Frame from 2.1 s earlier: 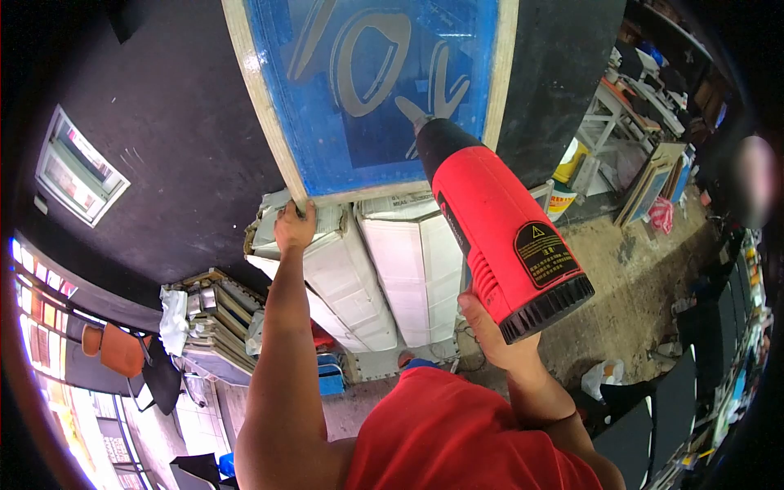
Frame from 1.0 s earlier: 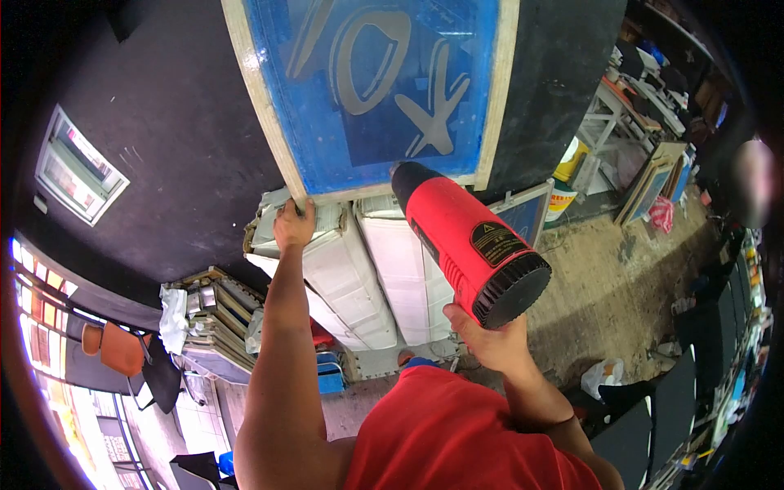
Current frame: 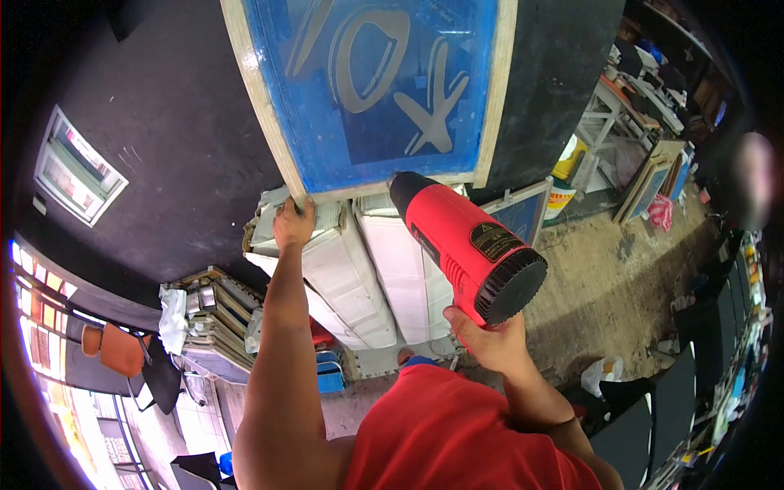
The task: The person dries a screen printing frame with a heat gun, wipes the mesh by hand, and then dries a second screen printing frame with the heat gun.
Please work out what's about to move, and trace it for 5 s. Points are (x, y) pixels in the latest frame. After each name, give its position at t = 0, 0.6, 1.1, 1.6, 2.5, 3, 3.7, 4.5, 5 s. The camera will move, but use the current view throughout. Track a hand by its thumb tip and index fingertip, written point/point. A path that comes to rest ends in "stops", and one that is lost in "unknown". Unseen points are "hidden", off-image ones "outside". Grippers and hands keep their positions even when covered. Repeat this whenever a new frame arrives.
red heat gun: (463, 243) (463, 248) (460, 249) (476, 242) (469, 248) (549, 195) (634, 124) (669, 82) (675, 82)
right hand: (446, 314)/(457, 300) (448, 322)/(462, 285) (446, 324)/(460, 292) (449, 317)/(468, 283) (447, 325)/(463, 292) (504, 266)/(512, 253) (576, 189)/(581, 178) (610, 123)/(621, 121) (619, 124)/(628, 120)

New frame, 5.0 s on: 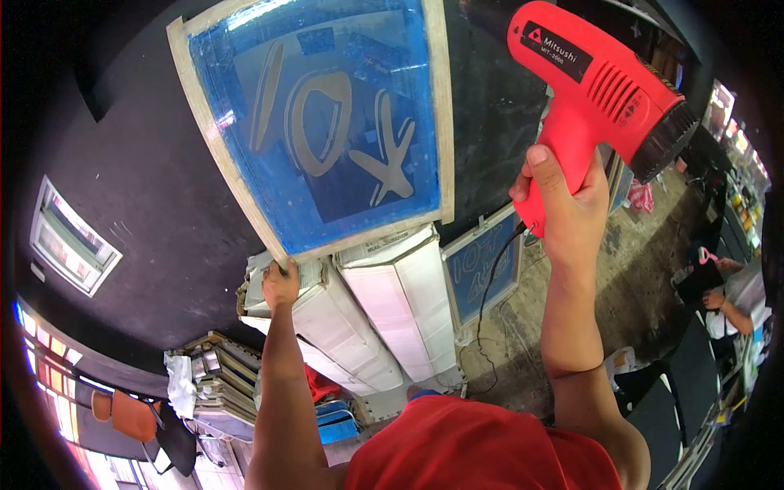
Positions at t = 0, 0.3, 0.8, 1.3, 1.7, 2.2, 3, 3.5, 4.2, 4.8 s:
red heat gun: (586, 78) (582, 84) (571, 97) (557, 109) (543, 126) (528, 158) (557, 128) (556, 133) (523, 183) (502, 227)
right hand: (532, 144)/(547, 134) (529, 149)/(544, 138) (524, 162)/(536, 151) (513, 172)/(525, 158) (506, 189)/(516, 179) (494, 219)/(503, 207) (511, 194)/(523, 179) (513, 196)/(521, 192) (493, 242)/(498, 242) (481, 276)/(488, 271)

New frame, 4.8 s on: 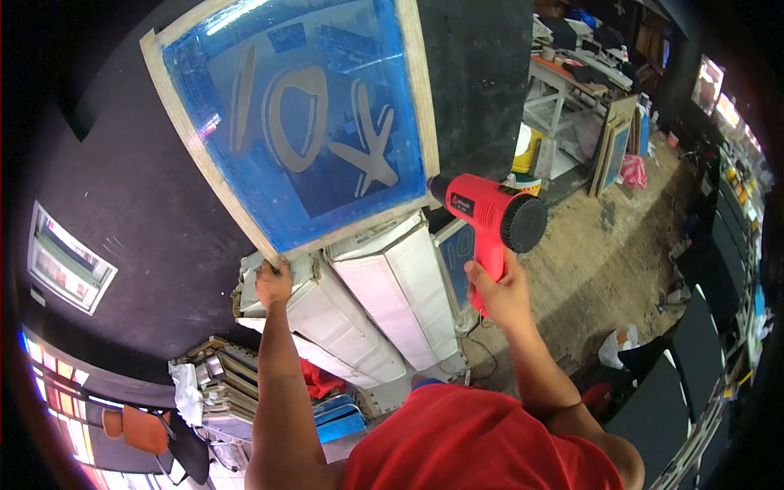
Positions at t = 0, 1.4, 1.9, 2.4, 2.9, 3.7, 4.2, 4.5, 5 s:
red heat gun: (488, 208) (472, 190) (452, 239) (467, 219) (468, 221) (476, 199) (490, 222) (465, 236) (488, 228)
blue screen printing frame with large lettering: (299, 115) (304, 115) (305, 116) (306, 112) (308, 110) (315, 111) (298, 119) stops
left hand: (283, 256)/(273, 265) (282, 256)/(272, 262) (283, 256)/(272, 260) (284, 257)/(272, 262) (283, 257)/(271, 262) (277, 249)/(268, 255) (195, 120)/(186, 127) (185, 128)/(184, 132) (186, 124)/(184, 132)
right hand: (469, 259)/(476, 254) (445, 255)/(453, 254) (435, 296)/(442, 296) (432, 274)/(441, 275) (427, 272)/(437, 269) (440, 259)/(457, 249) (450, 286)/(462, 282) (425, 310)/(439, 302) (444, 293)/(457, 284)

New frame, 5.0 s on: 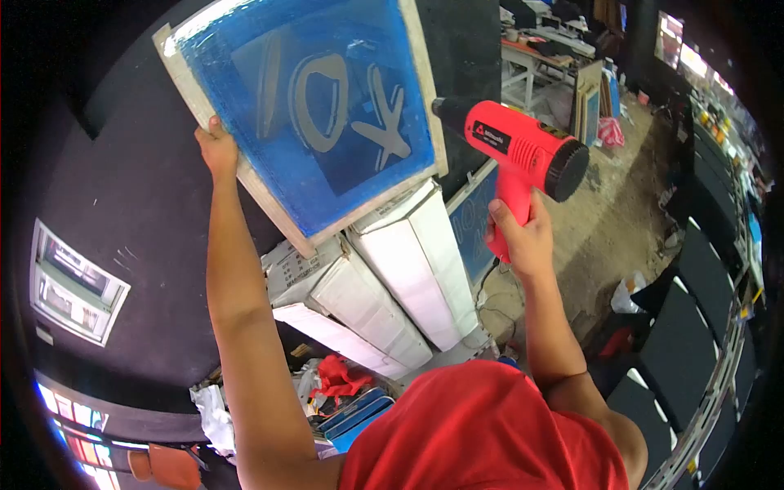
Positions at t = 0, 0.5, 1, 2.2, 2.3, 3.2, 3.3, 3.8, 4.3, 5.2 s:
red heat gun: (514, 142) (500, 160) (490, 165) (497, 162) (497, 161) (484, 182) (484, 185) (481, 192) stops
right hand: (493, 197)/(499, 195) (480, 211)/(487, 205) (471, 220)/(478, 214) (475, 213)/(483, 212) (476, 211)/(483, 212) (469, 228)/(477, 223) (470, 230)/(477, 223) (467, 237)/(474, 230) stops

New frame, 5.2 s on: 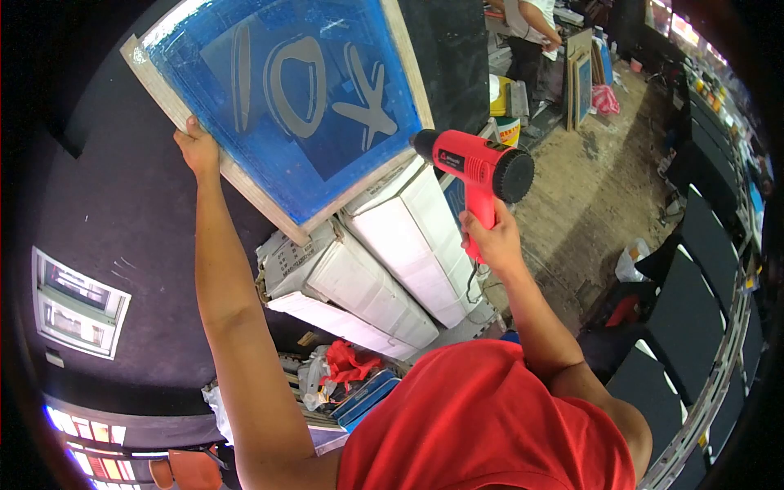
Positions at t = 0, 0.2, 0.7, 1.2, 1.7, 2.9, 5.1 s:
red heat gun: (473, 162) (468, 164) (464, 168) (471, 166) (468, 168) (473, 168) (575, 176)
blue screen printing frame with large lettering: (293, 87) (293, 86) (293, 86) (293, 87) (293, 87) (293, 87) (171, 293)
left hand: (191, 112)/(186, 121) (191, 112)/(186, 121) (191, 112)/(185, 122) (191, 112)/(185, 123) (191, 112)/(186, 122) (191, 111)/(185, 122) (146, 431)/(118, 420)
right hand: (462, 210)/(469, 205) (459, 215)/(465, 208) (454, 219)/(464, 216) (459, 215)/(468, 211) (456, 219)/(465, 215) (462, 218)/(472, 218) (561, 217)/(565, 214)

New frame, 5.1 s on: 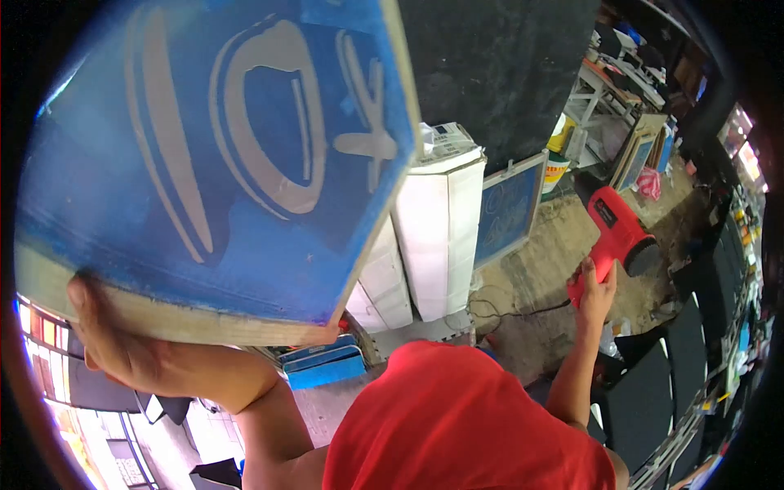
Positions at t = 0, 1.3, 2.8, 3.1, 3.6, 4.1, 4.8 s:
red heat gun: (615, 225) (633, 262) (571, 53) (562, 40) (543, 45) (487, 83) (445, 169)
blue screen printing frame with large lettering: (233, 141) (379, 14) (398, 31) (395, 35) (395, 36) (398, 20) (403, 34)
left hand: (116, 286)/(86, 261) outside (317, 44)/(280, 33) (320, 43)/(279, 34) (319, 44)/(280, 34) (318, 44)/(280, 34) (315, 32)/(282, 35)
right hand: (590, 253)/(593, 253) (604, 289)/(611, 284) (526, 123)/(533, 115) (511, 108)/(519, 101) (492, 112)/(502, 105) (450, 161)/(458, 154) (427, 230)/(435, 231)

